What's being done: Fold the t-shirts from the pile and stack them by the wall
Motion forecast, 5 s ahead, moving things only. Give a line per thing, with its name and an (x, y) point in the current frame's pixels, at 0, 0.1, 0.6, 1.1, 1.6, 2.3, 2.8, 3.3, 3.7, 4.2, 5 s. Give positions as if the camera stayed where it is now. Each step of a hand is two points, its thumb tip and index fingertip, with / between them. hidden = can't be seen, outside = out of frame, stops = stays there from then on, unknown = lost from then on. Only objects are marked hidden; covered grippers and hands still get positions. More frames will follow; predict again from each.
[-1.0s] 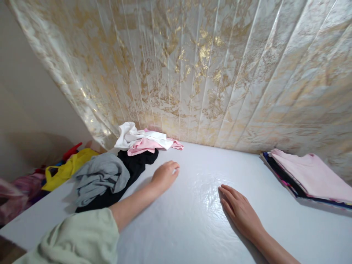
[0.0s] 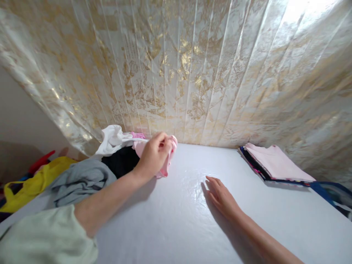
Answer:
pink t-shirt with cartoon print: (161, 158) (157, 164) (165, 182) (174, 173) (207, 163) (196, 214) (196, 211) (194, 206) (190, 199) (195, 199) (189, 198)
left hand: (170, 141)/(171, 150) (189, 167)/(190, 173) (160, 210)/(162, 199) (160, 186)/(164, 182) (151, 133)/(158, 117) (180, 149)/(180, 143) (188, 169)/(183, 161) (196, 163)/(194, 157) (188, 161)/(186, 154) (205, 167)/(200, 160) (183, 170)/(180, 162)
right hand: (209, 191)/(204, 178) (206, 193)/(203, 175) (203, 205)/(193, 191) (222, 189)/(222, 200) outside (222, 160)/(220, 155) (216, 178)/(218, 169) (202, 163)/(201, 159) (207, 161)/(211, 156) (207, 161)/(211, 156) (187, 171)/(186, 162)

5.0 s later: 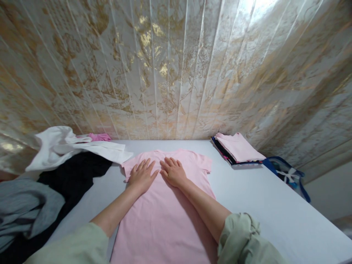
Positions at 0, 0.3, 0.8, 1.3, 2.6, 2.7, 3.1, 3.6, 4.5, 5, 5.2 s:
left hand: (157, 170)/(154, 162) (156, 170)/(152, 161) (164, 169)/(158, 160) (165, 178)/(162, 167) (156, 159)/(154, 153) (155, 160)/(156, 156) (151, 178)/(151, 167) (165, 194)/(167, 181) (135, 255)/(133, 222) (184, 175)/(186, 172) (195, 172)/(195, 167)
right hand: (161, 170)/(160, 161) (169, 179)/(168, 168) (185, 228)/(178, 215) (182, 174)/(183, 164) (180, 156)/(183, 150) (179, 156)/(183, 150) (179, 157)/(182, 150) (181, 204)/(182, 186) (207, 252)/(204, 221) (211, 172)/(211, 167) (208, 169)/(207, 165)

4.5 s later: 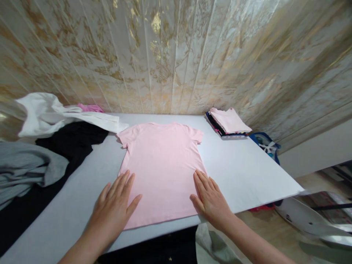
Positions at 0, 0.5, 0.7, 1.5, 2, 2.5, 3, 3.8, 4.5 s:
left hand: (138, 196)/(134, 177) (177, 142)/(179, 140) (187, 141)/(188, 137) (193, 146)/(189, 138) (192, 146)/(190, 138) (180, 140)/(183, 140) (178, 138)/(179, 134) (180, 139)/(183, 134) (180, 139)/(183, 133)
right hand: (194, 193)/(193, 175) (202, 141)/(202, 138) (199, 140)/(199, 137) (199, 133)/(200, 133) (196, 132)/(199, 127) (191, 132)/(187, 128) (189, 132)/(189, 129) (194, 144)/(192, 143) (195, 146)/(188, 143)

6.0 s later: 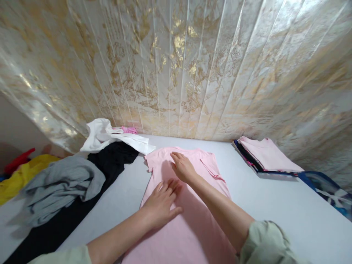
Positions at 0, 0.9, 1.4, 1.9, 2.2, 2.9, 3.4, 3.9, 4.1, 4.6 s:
pink t-shirt with cartoon print: (181, 197) (182, 191) (184, 191) stops
left hand: (181, 211)/(183, 189) (149, 153)/(148, 152) (160, 150)/(161, 148) (156, 168)/(158, 165) (156, 174)/(161, 173) (166, 157)/(170, 154) (165, 149)/(163, 145) (164, 149)/(163, 148) (169, 152)/(170, 147) (174, 157)/(171, 150)
right hand: (174, 164)/(171, 155) (163, 167)/(163, 158) (176, 158)/(172, 154) (176, 160)/(172, 154) (175, 159)/(172, 155) (178, 160)/(173, 158) (179, 157)/(177, 155) (178, 156)/(177, 153) (179, 155)/(177, 153) (192, 149)/(193, 147)

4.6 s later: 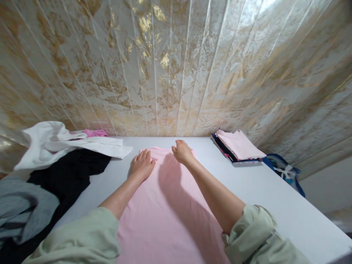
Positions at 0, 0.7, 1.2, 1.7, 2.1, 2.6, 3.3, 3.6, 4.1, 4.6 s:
pink t-shirt with cartoon print: (165, 194) (165, 194) (167, 188) (166, 186) (167, 194) stops
left hand: (153, 160)/(150, 152) (154, 154)/(148, 147) (166, 161)/(163, 153) (165, 160)/(163, 152) (164, 160)/(164, 153) (159, 231)/(161, 206) (159, 244)/(155, 210) outside/(138, 224) (164, 197)/(164, 180) (147, 216)/(142, 192)
right hand: (172, 149)/(173, 147) (179, 155)/(183, 149) (173, 158)/(176, 150) (167, 156)/(170, 148) (179, 212)/(177, 189) (185, 222)/(182, 197) (191, 228)/(190, 201) (209, 232)/(207, 205) (172, 198)/(175, 180) (196, 208)/(198, 188)

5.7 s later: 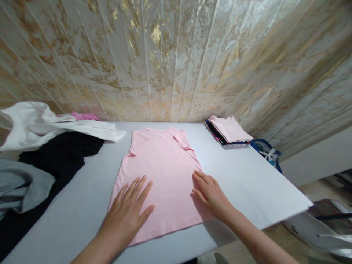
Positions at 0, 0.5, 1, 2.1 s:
left hand: (150, 205)/(152, 183) (179, 150)/(179, 154) (194, 142)/(187, 140) (167, 140)/(167, 141)
right hand: (196, 188)/(193, 175) (210, 185)/(207, 174) (208, 188)/(209, 191) (176, 202)/(171, 193)

